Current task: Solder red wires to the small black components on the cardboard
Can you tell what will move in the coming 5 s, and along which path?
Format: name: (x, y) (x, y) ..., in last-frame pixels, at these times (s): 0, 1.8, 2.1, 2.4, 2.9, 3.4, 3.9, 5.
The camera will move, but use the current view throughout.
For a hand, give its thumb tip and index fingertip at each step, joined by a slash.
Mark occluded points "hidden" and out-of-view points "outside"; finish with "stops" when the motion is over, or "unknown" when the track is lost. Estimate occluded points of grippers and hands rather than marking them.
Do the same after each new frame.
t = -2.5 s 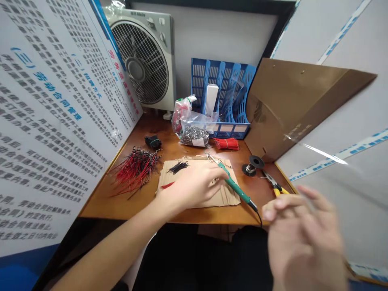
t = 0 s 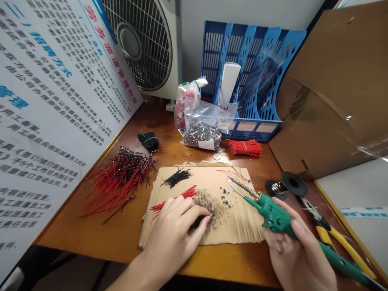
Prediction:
green soldering iron: (285, 222) hidden (285, 224) (288, 225) (293, 222) (291, 222) stops
small black component: (212, 215) (207, 213) (208, 213) (210, 212) (219, 197) (210, 209) (203, 216) (203, 216)
left hand: (203, 213)/(208, 216) (200, 216)/(206, 212) (202, 215)/(205, 213) (204, 214)/(206, 215) (212, 199)/(216, 200) (204, 209)/(207, 210) (195, 215)/(199, 218) (196, 214)/(200, 216)

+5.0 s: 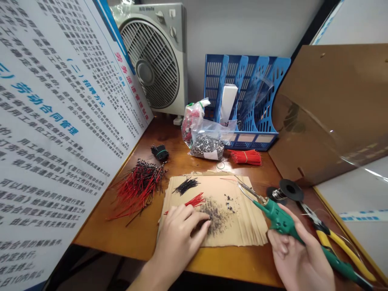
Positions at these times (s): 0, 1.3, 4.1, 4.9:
green soldering iron: (287, 225) (284, 225) hidden (272, 256)
single short black wire: hidden (188, 186) (199, 227) (199, 227)
left hand: (205, 218)/(208, 220) (187, 191)/(187, 193) (192, 226)/(195, 234) (193, 226)/(195, 235)

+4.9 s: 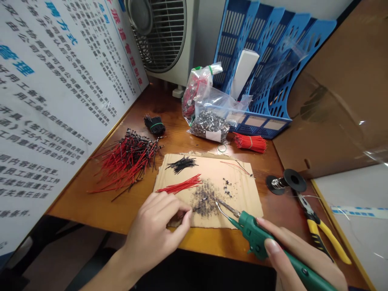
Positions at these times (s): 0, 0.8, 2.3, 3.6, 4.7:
green soldering iron: (268, 242) (275, 244) (267, 253) (265, 238) (281, 236)
single short black wire: (193, 209) (195, 211) (194, 210) (193, 208) (190, 195)
left hand: (186, 208)/(188, 216) (190, 210)/(188, 217) (188, 209)/(187, 218) (186, 207)/(186, 216) (185, 197)/(190, 197)
right hand: (266, 242)/(259, 222) (271, 234)/(264, 213) (264, 249)/(256, 228) (267, 237)/(264, 217) (287, 227)/(291, 243)

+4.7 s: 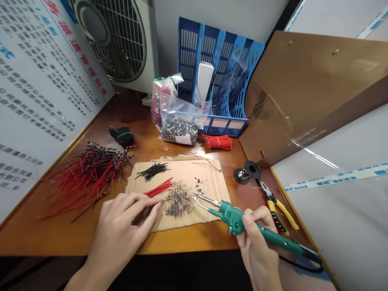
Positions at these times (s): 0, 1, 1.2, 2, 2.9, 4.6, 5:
green soldering iron: (241, 221) (236, 225) (240, 228) (243, 220) (235, 192) (217, 187) (218, 186)
left hand: (154, 204)/(160, 203) (247, 251)/(241, 226) (250, 245)/(240, 225) (265, 282)/(257, 232) (136, 225)/(147, 230) (140, 224)/(149, 228) (140, 225)/(150, 227)
right hand: (244, 212)/(250, 225) (224, 220)/(241, 214) (225, 217)/(240, 205) (239, 214)/(240, 207) (246, 200)/(238, 197) (218, 230)/(214, 225) (219, 203)/(226, 193)

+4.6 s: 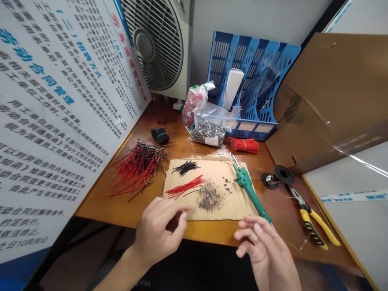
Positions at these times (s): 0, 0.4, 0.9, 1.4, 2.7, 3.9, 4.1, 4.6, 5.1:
left hand: (181, 208)/(189, 212) (181, 208)/(189, 211) (181, 207)/(189, 211) (180, 208)/(188, 211) (180, 188)/(184, 186) (183, 187)/(184, 186) (182, 187)/(182, 189) stops
right hand: (253, 223)/(244, 221) (249, 200)/(254, 193) (250, 200)/(251, 193) (239, 212)/(240, 205) (231, 215)/(228, 212) stops

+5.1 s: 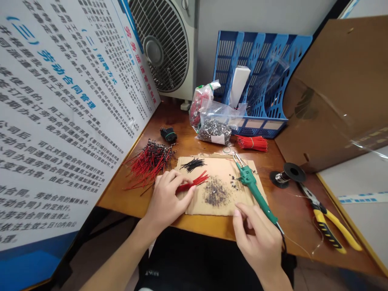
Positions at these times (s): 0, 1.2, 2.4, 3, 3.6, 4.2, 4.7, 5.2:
left hand: (190, 185)/(191, 185) (195, 189)/(194, 194) (194, 188)/(193, 190) (194, 188)/(194, 192) (193, 183)/(194, 178) (199, 181)/(204, 171) (203, 179)/(207, 177) (206, 178)/(207, 178)

